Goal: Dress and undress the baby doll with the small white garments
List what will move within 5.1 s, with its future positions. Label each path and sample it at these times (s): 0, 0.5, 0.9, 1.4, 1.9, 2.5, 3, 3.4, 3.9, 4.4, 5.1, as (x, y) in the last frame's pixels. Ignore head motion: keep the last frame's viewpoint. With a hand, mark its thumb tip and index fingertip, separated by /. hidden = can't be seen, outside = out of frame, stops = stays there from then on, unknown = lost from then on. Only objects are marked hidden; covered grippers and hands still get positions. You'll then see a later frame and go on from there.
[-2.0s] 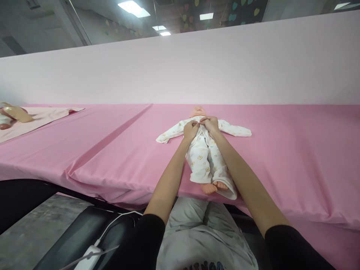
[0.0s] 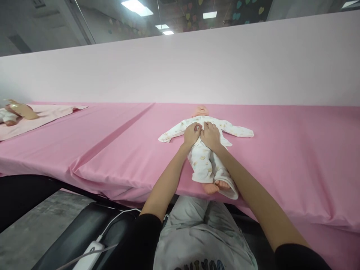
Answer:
left hand: (200, 128)/(202, 128) (206, 129)/(206, 132) (204, 131)/(205, 133) (203, 133)/(205, 133) (202, 132)/(203, 132) (204, 131)/(206, 130) (204, 132)/(206, 130) stops
right hand: (203, 130)/(203, 125) (207, 132)/(206, 133) (206, 134)/(206, 132) (210, 133)/(206, 131) (212, 134)/(206, 129) (209, 131)/(208, 128) (210, 130)/(208, 127) (208, 132)/(210, 123) (208, 134)/(209, 123) (208, 134)/(210, 126) (209, 132)/(207, 132)

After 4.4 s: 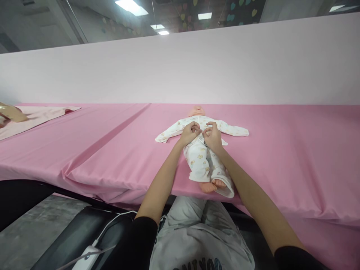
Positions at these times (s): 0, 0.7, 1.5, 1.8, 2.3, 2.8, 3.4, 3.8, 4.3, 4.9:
left hand: (202, 131)/(200, 129) (200, 134)/(203, 131) (201, 132)/(202, 131) (201, 131)/(201, 130) (201, 130)/(201, 131) (200, 130)/(200, 131) (200, 130)/(200, 131) (201, 135)/(200, 137) (204, 142)/(204, 142) (202, 141)/(196, 146)
right hand: (204, 133)/(206, 125) (205, 131)/(203, 131) (203, 134)/(201, 135) (202, 134)/(202, 134) (203, 133)/(203, 133) (202, 134)/(203, 133) (199, 137)/(204, 141) (202, 140)/(205, 142) (209, 137)/(210, 143) (203, 143)/(205, 145)

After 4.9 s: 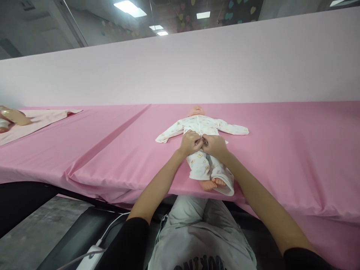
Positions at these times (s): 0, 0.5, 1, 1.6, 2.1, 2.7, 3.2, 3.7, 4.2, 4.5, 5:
left hand: (202, 140)/(196, 146) (203, 139)/(204, 134) (199, 133)/(201, 132) (201, 136)/(206, 134) (198, 141)/(202, 143) (199, 142)/(202, 142) (199, 141)/(202, 142) stops
right hand: (203, 142)/(205, 144) (211, 134)/(207, 133) (205, 136)/(204, 134) (206, 134)/(204, 134) (204, 141)/(205, 143) stops

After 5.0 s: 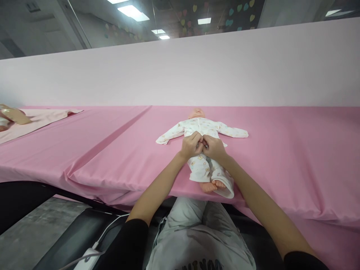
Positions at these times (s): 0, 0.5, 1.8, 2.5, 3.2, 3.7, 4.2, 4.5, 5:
left hand: (199, 143)/(200, 144) (199, 141)/(201, 142) (198, 140)/(200, 142) (198, 141)/(200, 142) (196, 138)/(199, 139) (195, 135)/(198, 134) (198, 136)/(200, 129) stops
right hand: (204, 144)/(205, 146) (203, 143)/(204, 145) (203, 143)/(203, 145) (202, 143)/(203, 145) (203, 143)/(202, 145) (207, 140)/(205, 139) (208, 138)/(206, 138) (200, 131)/(202, 125) (199, 121)/(199, 118)

